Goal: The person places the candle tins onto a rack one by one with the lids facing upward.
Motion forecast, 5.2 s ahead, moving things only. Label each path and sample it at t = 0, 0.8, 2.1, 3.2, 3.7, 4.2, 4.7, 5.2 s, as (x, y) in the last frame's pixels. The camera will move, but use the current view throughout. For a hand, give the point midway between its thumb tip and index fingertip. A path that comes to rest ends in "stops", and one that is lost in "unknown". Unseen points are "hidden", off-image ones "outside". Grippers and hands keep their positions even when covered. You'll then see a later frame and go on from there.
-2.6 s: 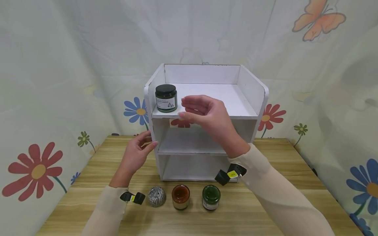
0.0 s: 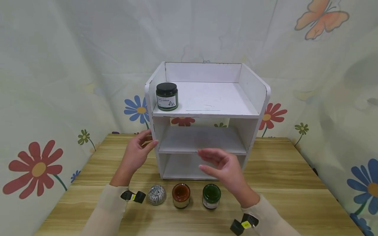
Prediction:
right hand: (197, 159) (200, 165) (205, 180) (205, 190) stops

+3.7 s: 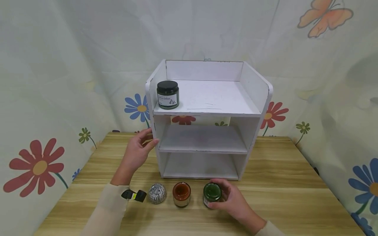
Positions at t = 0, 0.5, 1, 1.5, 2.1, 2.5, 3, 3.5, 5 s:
green glass candle jar with black lid: (213, 195) (212, 195) (212, 195) (213, 194) (212, 191) (212, 188) (211, 187) (210, 189) (212, 182)
right hand: (206, 190) (205, 191) (205, 191) (206, 190) (206, 187) (207, 184) (206, 184) (205, 184) (207, 179)

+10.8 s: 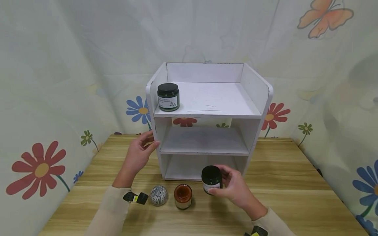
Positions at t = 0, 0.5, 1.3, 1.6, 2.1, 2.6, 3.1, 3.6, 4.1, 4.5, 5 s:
green glass candle jar with black lid: (212, 180) (212, 179) (211, 179) (211, 178) (209, 178) (208, 176) (207, 174) (206, 172) (208, 169) (207, 165) (208, 161)
right hand: (205, 177) (206, 176) (205, 176) (205, 175) (203, 174) (202, 172) (201, 171) (200, 169) (201, 166) (201, 162) (201, 159)

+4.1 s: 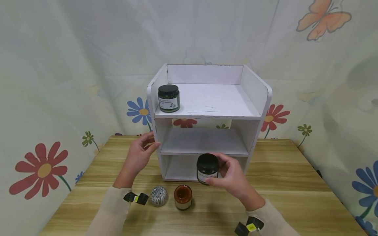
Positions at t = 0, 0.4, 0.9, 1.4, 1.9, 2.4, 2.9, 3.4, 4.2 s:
green glass candle jar with black lid: (208, 169) (207, 165) (208, 162) (208, 159) (208, 156) (207, 156) (208, 154) (206, 150) (206, 144)
right hand: (201, 166) (201, 163) (201, 159) (202, 157) (202, 154) (200, 154) (201, 152) (200, 147) (200, 141)

